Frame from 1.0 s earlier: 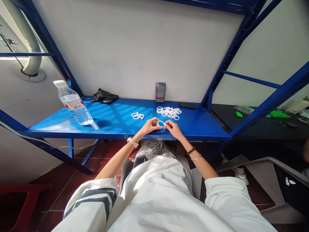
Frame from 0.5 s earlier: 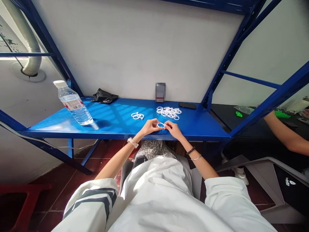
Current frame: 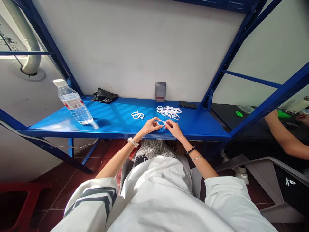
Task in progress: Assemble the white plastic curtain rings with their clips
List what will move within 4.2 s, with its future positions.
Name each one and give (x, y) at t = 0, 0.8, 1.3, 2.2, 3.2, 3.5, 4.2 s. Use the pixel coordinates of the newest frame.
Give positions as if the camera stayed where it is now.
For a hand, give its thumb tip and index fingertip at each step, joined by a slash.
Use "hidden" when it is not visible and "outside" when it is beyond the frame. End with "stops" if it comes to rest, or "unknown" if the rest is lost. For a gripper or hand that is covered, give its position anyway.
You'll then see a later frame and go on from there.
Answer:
white plastic curtain ring with clip: (161, 123) (155, 121) (156, 122) (143, 117) stops
white plastic curtain ring with clip: (176, 117) (176, 117) (176, 117) (177, 119) (162, 125) stops
left hand: (164, 126)/(161, 122) (157, 123)/(156, 116) (154, 122)/(157, 119) (143, 116)/(145, 114) (162, 123)/(162, 124) stops
right hand: (164, 123)/(164, 124) (171, 123)/(170, 118) (175, 122)/(174, 119) (178, 119)/(176, 120) (164, 124)/(163, 125) (163, 124)/(163, 128) (162, 127)/(162, 124)

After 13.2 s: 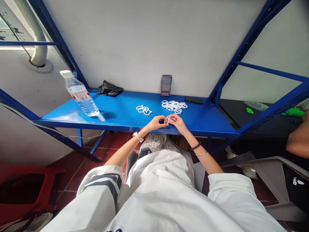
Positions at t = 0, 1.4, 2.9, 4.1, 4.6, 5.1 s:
left hand: (170, 124)/(167, 123) (165, 115)/(166, 122) (166, 118)/(166, 117) stops

